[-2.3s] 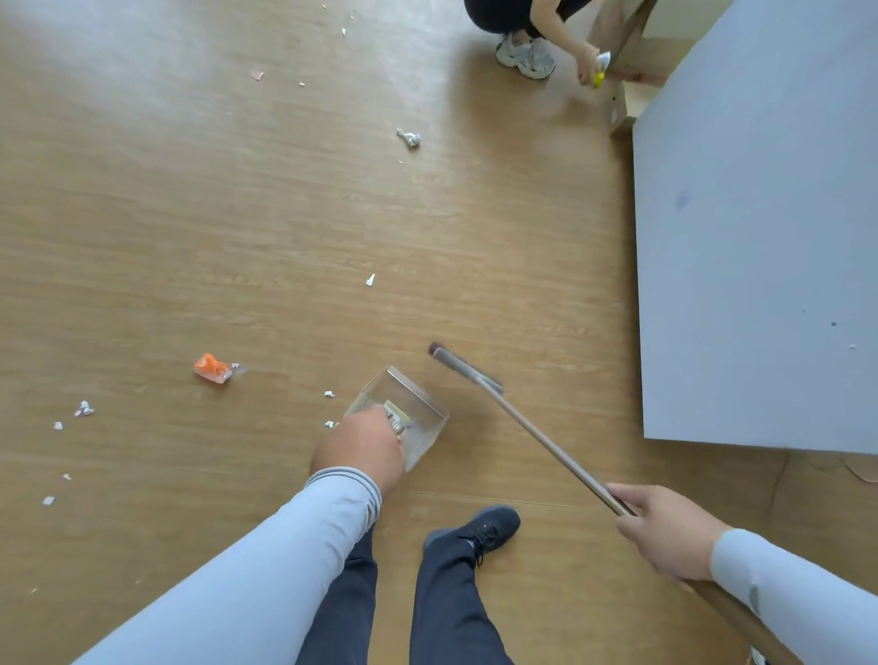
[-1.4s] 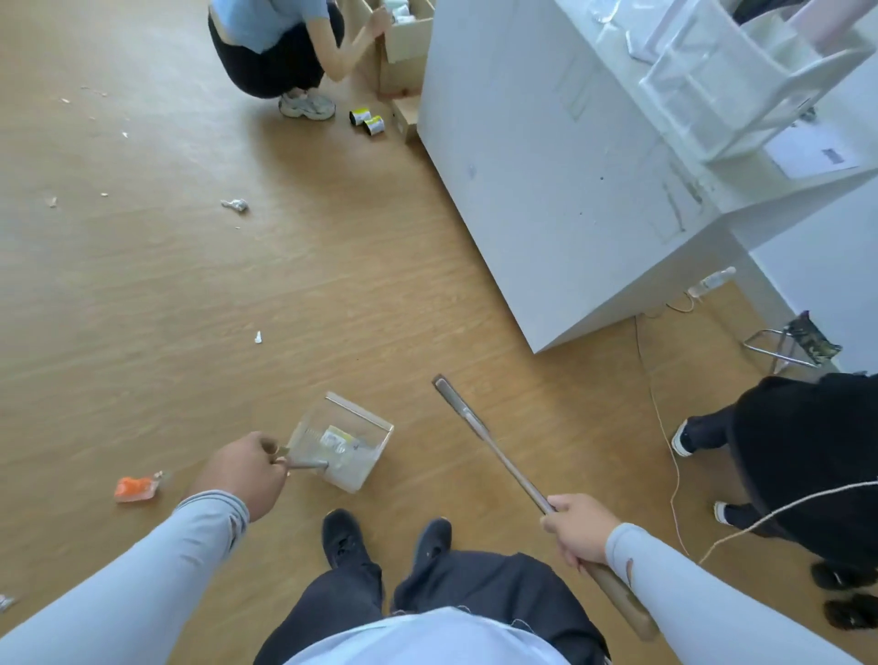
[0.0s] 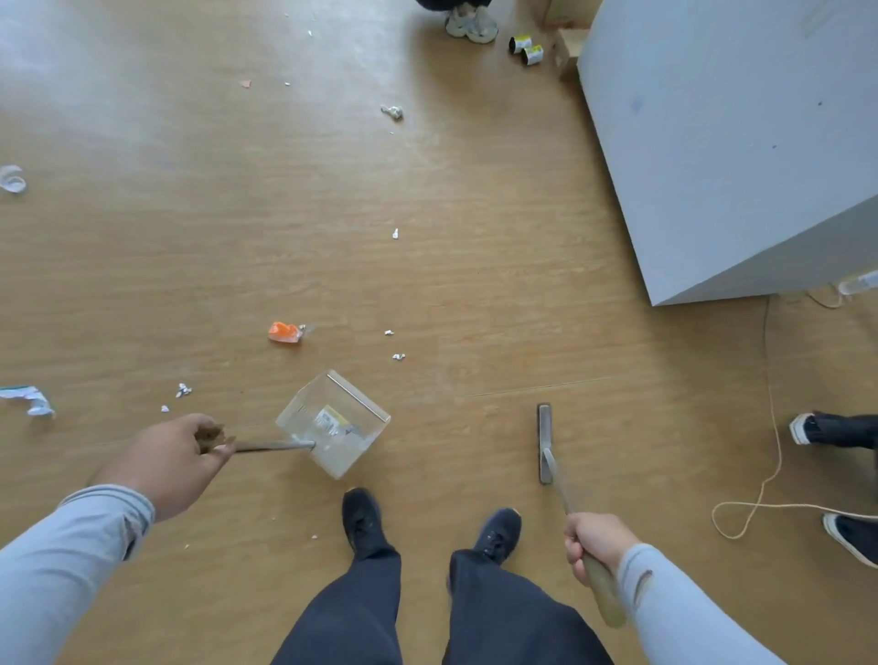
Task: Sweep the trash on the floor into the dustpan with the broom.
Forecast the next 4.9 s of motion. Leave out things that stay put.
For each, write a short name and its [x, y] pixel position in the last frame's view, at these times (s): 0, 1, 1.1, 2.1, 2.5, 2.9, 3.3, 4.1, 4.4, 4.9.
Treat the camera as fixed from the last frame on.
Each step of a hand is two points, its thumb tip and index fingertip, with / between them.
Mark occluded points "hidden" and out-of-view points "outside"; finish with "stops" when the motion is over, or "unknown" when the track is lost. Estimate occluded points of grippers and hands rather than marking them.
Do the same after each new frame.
long-handled broom: [561, 491] [422, 373] [429, 358] [507, 378] [428, 427] [460, 394] [449, 405] [445, 417] [482, 407] [427, 354]
clear long-handled dustpan: [333, 424] [282, 378] [284, 376] [348, 380] [342, 385] [337, 387] [335, 385] [333, 397] [310, 420] [256, 395]
left hand: [229, 442]/[218, 435] [184, 408]/[178, 403] [186, 408]/[180, 402] [317, 380]/[312, 377] [316, 380]/[314, 380] [313, 381]/[307, 380] [312, 381]/[306, 381] [305, 389]/[299, 389] [258, 428]/[258, 422] [146, 406]/[128, 396]
right hand: [577, 548]/[569, 544] [438, 427]/[435, 419] [445, 402]/[441, 403] [533, 418]/[524, 423] [473, 467]/[451, 464] [481, 437]/[476, 435] [505, 453]/[488, 431] [485, 452]/[472, 449] [511, 446]/[501, 453] [458, 382]/[460, 396]

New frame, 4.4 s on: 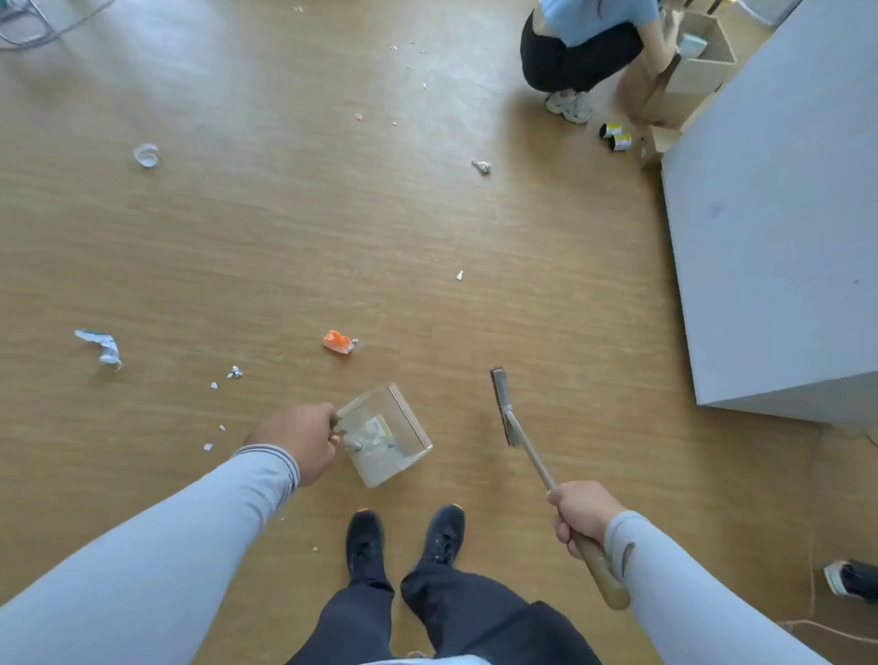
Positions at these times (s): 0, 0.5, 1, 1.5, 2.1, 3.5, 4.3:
long-handled broom: [538, 463] [500, 400] [390, 314] [315, 315] [328, 300] [550, 183] [523, 189]
clear long-handled dustpan: [381, 435] [345, 401] [251, 312] [236, 293] [236, 283] [459, 163] [453, 151]
orange wrapper: [339, 343] [339, 343] [339, 343] [324, 341] [275, 380] [405, 280] [409, 281]
left hand: [337, 430]/[335, 424] [258, 387]/[243, 374] [194, 292]/[188, 289] [197, 280]/[193, 279] [193, 279]/[190, 279] [437, 148]/[431, 151] [436, 140]/[431, 144]
right hand: [561, 509]/[549, 513] [525, 434]/[523, 447] [407, 340]/[404, 355] [315, 346]/[325, 354] [332, 330]/[335, 337] [557, 206]/[552, 209] [535, 209]/[528, 214]

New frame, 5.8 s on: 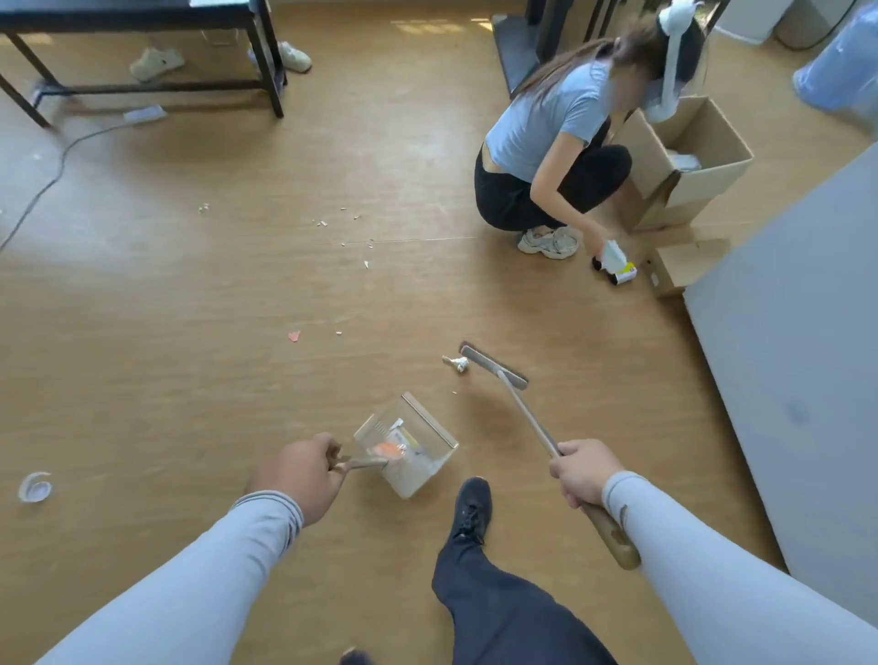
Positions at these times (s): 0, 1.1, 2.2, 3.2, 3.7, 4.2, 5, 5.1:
long-handled broom: [538, 426] [555, 347] [527, 354] [485, 383] [400, 315] [315, 266] [294, 242] [278, 241]
clear long-handled dustpan: [406, 444] [421, 364] [424, 348] [401, 354] [284, 339] [226, 313] [203, 297] [195, 297]
orange wrapper: [390, 450] [404, 368] [408, 351] [320, 349] [269, 347] [213, 324] [191, 309] [185, 308]
twisted white paper wad: [458, 363] [458, 363] [419, 330] hidden hidden hidden hidden hidden
left hand: [349, 458]/[339, 452] [392, 354]/[384, 351] [400, 337]/[394, 338] [379, 356]/[375, 356] [235, 351]/[235, 348] [181, 329]/[179, 331] [167, 314]/[164, 319] [160, 314]/[157, 319]
right hand: [564, 475]/[554, 475] [586, 385]/[578, 389] [548, 387]/[540, 386] [526, 410]/[520, 399] [428, 340]/[420, 341] [339, 278]/[336, 288] [322, 245]/[318, 253] [304, 244]/[307, 255]

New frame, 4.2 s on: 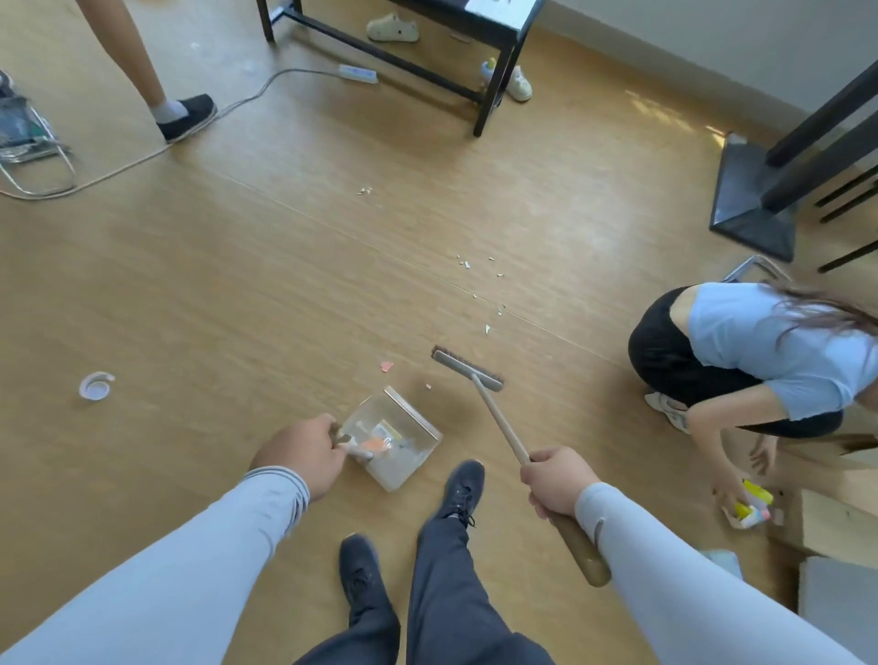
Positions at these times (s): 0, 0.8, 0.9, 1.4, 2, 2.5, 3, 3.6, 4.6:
long-handled broom: [509, 435] [496, 386] [474, 364] [475, 391] [468, 402] [606, 330] [613, 301] [570, 254] [570, 257]
clear long-handled dustpan: [391, 437] [374, 398] [365, 391] [350, 387] [367, 383] [472, 301] [494, 244] [483, 230] [476, 220]
orange wrapper: [373, 444] [356, 407] [351, 401] [334, 395] [354, 390] [456, 300] [479, 240] [470, 225] [461, 215]
left hand: [342, 440]/[335, 430] [333, 405]/[324, 401] [325, 400]/[317, 396] [315, 394]/[306, 391] [316, 397]/[304, 393] [411, 296]/[398, 290] [446, 229]/[436, 227] [460, 219]/[450, 219] [458, 213]/[454, 213]
right hand: [534, 475]/[521, 477] [529, 418]/[518, 418] [504, 393]/[497, 401] [523, 413]/[507, 406] [517, 426]/[503, 424] [627, 370]/[614, 376] [637, 334]/[626, 340] [579, 281]/[572, 288] [614, 273]/[597, 279]

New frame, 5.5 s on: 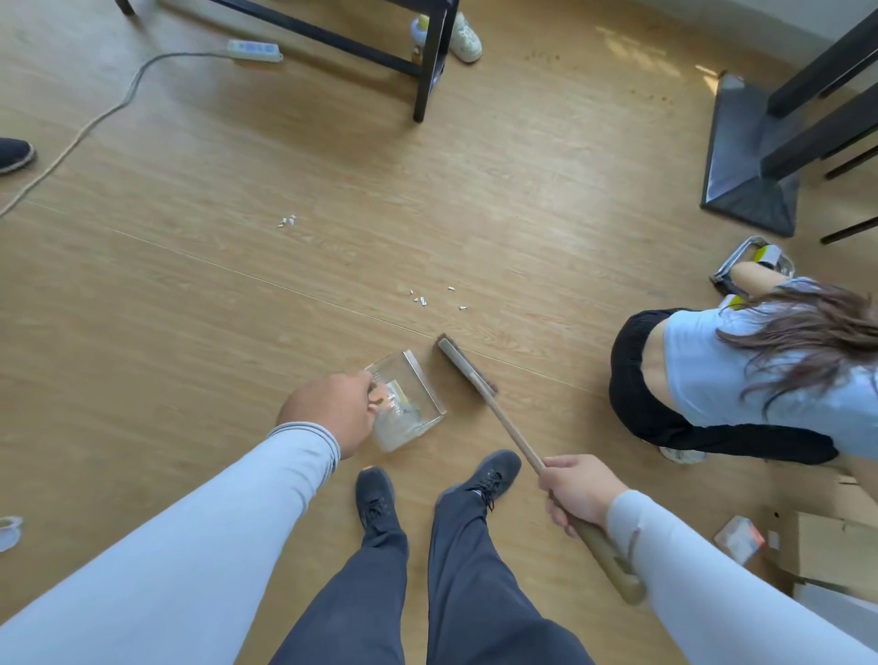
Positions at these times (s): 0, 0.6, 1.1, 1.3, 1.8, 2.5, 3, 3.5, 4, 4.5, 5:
long-handled broom: [520, 440] [566, 391] [549, 268] [502, 282] [533, 259] [538, 257] [537, 309] [613, 251] [548, 237] [649, 149] [562, 135]
clear long-handled dustpan: [403, 400] [402, 375] [426, 269] [420, 260] [409, 261] [413, 263] [433, 263] [472, 214] [449, 182] [467, 109] [483, 86]
orange wrapper: [380, 398] [378, 376] [409, 269] [404, 260] [391, 262] [394, 264] [417, 265] [456, 211] [433, 178] [455, 107] [470, 83]
scattered white paper bits: [432, 299] [432, 299] [432, 299] [443, 231] hidden hidden hidden hidden hidden hidden hidden
left hand: [374, 397]/[369, 383] [353, 372]/[348, 362] [380, 258]/[367, 250] [377, 255]/[366, 249] [376, 256]/[366, 252] [376, 259]/[366, 255] [375, 267]/[362, 260] [418, 208]/[408, 201] [414, 174]/[406, 173] [421, 112]/[411, 110] [439, 79]/[430, 79]
right hand: [550, 490]/[532, 492] [595, 443]/[573, 435] [560, 302]/[549, 311] [519, 316]/[504, 326] [569, 282]/[552, 280] [569, 283]/[558, 290] [587, 342]/[563, 335] [611, 280]/[606, 288] [594, 264]/[578, 261] [654, 151]/[649, 159] [586, 154]/[570, 161]

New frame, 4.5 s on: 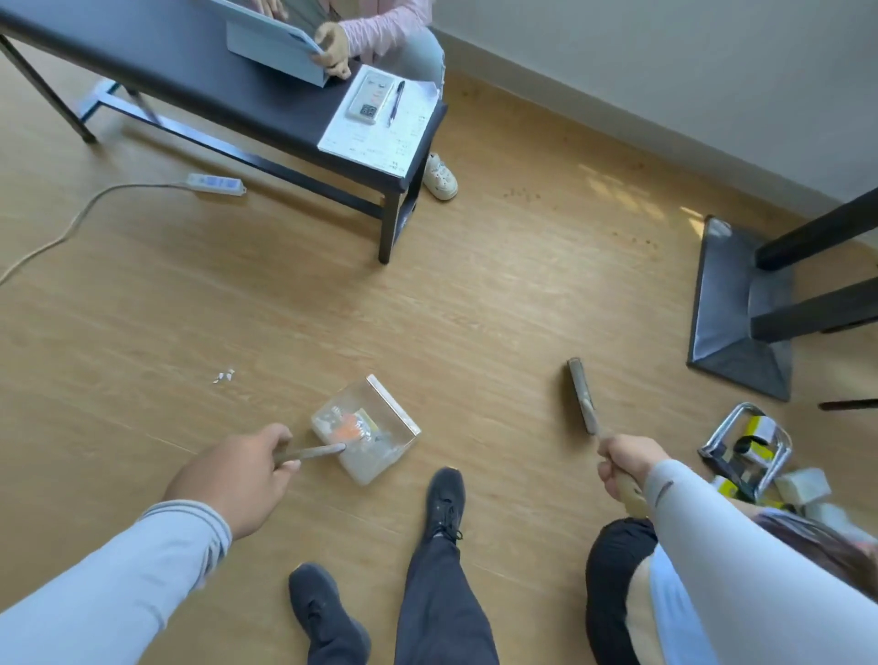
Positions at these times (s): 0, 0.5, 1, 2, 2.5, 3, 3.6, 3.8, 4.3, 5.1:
long-handled broom: [604, 447] [495, 431] [541, 374] [454, 335] [270, 459] [172, 312] [117, 385] [98, 362] [107, 401] [122, 400]
clear long-handled dustpan: [365, 429] [395, 379] [389, 380] [203, 453] [102, 495] outside outside outside outside outside
orange wrapper: [348, 429] [379, 378] [373, 379] [178, 464] [61, 487] outside outside outside outside outside
left hand: [294, 455]/[287, 439] [333, 389]/[326, 379] [336, 389]/[329, 379] [150, 499]/[140, 489] [72, 518]/[80, 497] outside outside outside outside outside
right hand: [609, 456]/[604, 458] [520, 476]/[501, 473] [554, 416]/[544, 420] [473, 364]/[475, 368] [330, 481]/[333, 484] [215, 328]/[219, 339] [159, 391]/[172, 406] [147, 350]/[148, 360] [152, 384]/[154, 394] [168, 406]/[192, 410]

